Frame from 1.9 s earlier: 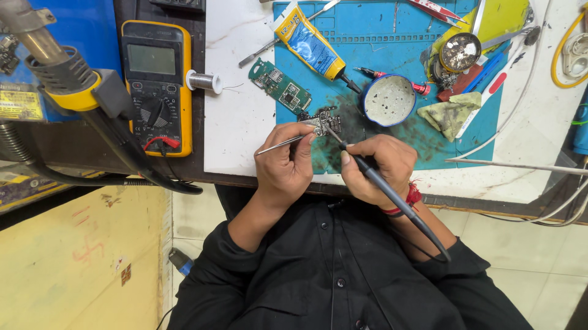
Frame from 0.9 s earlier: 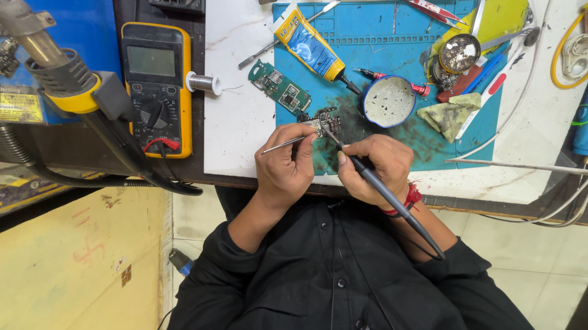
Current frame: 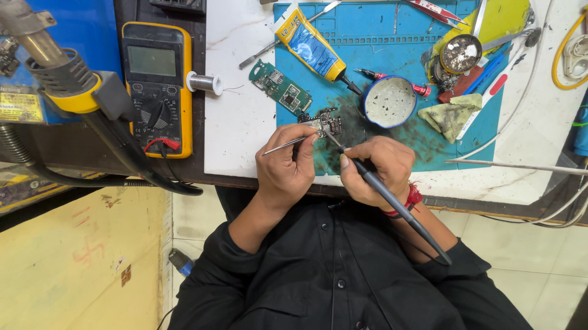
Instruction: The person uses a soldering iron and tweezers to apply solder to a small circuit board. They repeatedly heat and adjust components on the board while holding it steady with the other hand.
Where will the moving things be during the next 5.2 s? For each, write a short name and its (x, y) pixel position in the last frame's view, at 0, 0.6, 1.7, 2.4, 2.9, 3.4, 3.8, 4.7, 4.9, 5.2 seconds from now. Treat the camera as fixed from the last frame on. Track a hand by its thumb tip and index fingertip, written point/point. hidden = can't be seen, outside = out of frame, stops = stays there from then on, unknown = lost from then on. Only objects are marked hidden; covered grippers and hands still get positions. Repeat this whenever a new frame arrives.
black soldering iron: (384, 191) (384, 191) (383, 192) (383, 191) (385, 193) (384, 192) (383, 191) (367, 165) (382, 169) (394, 189)
right hand: (344, 157)/(352, 153) (344, 155)/(353, 153) (346, 155)/(354, 153) (347, 154)/(354, 152) (347, 155)/(357, 153) (345, 155)/(353, 154) (346, 154)/(355, 154) (344, 146)/(361, 120) (355, 140)/(367, 129) (345, 155)/(352, 152)

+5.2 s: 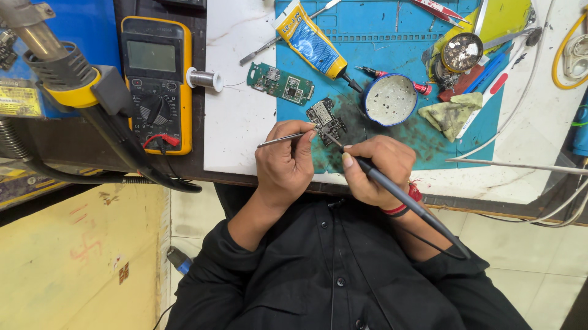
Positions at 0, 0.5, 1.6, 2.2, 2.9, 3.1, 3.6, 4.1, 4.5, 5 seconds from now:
black soldering iron: (393, 188) (387, 190) (386, 190) (379, 181) (388, 190) stops

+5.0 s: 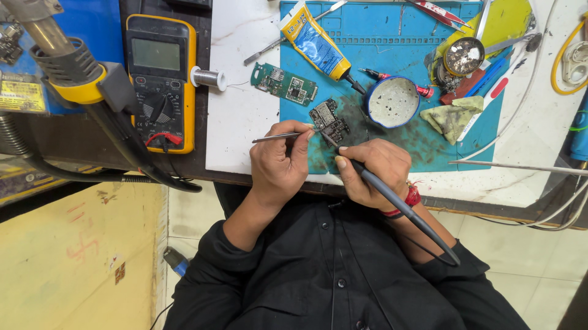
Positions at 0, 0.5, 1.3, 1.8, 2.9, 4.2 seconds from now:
black soldering iron: (388, 192) (387, 192) (388, 193) (383, 188) (380, 186) (358, 172)
right hand: (338, 156)/(346, 151) (338, 156)/(345, 152) (339, 156)/(347, 152) (335, 154)/(346, 146) (333, 152)/(343, 145) (348, 144)/(344, 130)

